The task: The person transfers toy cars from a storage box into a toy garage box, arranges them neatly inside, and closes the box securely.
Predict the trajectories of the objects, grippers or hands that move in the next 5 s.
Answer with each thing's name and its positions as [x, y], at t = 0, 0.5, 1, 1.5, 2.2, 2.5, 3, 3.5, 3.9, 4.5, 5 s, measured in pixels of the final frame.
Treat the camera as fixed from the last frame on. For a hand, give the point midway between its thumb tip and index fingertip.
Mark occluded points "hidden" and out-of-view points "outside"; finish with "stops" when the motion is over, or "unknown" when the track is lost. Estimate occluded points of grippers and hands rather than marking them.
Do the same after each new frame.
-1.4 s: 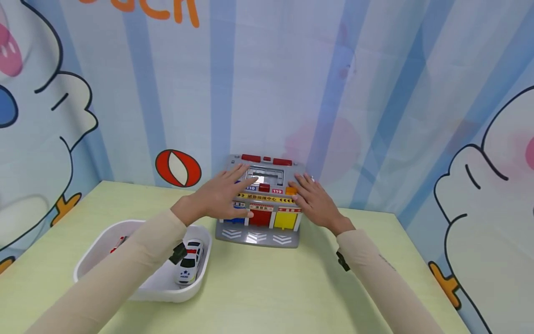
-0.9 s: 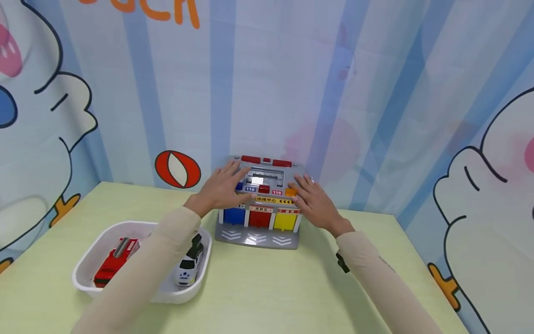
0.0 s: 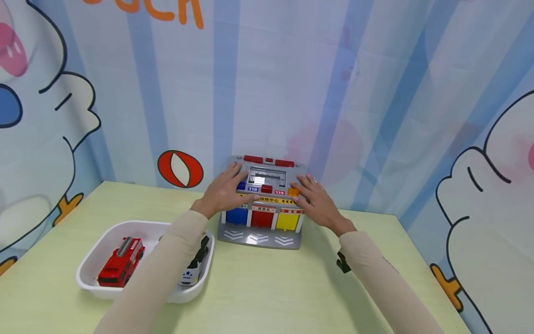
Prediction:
right hand: [290, 188] [285, 181] [278, 176] [277, 176] [278, 175] [283, 178] [286, 184] unknown

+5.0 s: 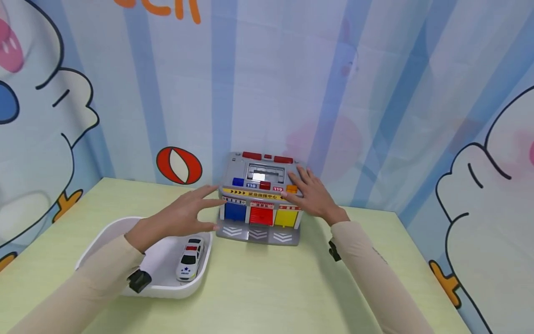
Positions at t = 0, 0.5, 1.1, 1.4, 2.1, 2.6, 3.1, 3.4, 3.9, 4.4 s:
red toy fire truck: [117, 259] [117, 259] [117, 259] [117, 259] [117, 259] [130, 258] [132, 258] [135, 258] [140, 258] [145, 253]
left hand: [225, 212] [204, 233] [176, 247] [162, 255] [144, 262] [141, 262] [146, 269] [150, 270] [152, 271] [153, 264]

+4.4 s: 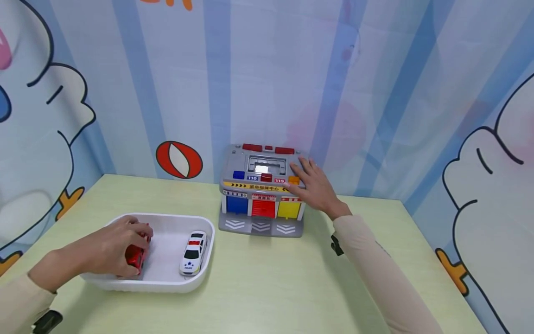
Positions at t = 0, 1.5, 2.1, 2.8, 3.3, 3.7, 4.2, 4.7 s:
red toy fire truck: [137, 253] [197, 247] [228, 249] [260, 254] [265, 250] [265, 245] [265, 238] [263, 221]
left hand: [157, 260] [209, 248] [236, 250] [261, 259] [266, 254] [266, 249] [268, 241] [267, 232]

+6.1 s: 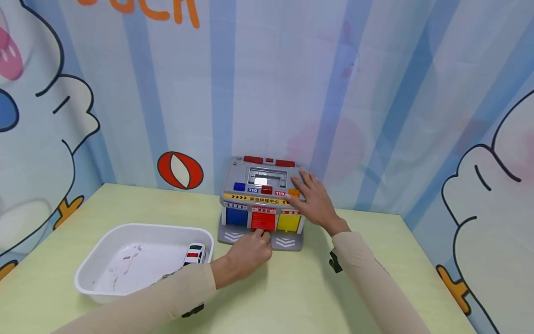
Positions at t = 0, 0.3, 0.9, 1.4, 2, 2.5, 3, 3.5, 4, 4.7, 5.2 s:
left hand: [264, 244] [263, 246] [264, 244] [260, 249] [260, 255] [261, 252] [262, 246] [262, 242] [259, 243] [260, 247] unknown

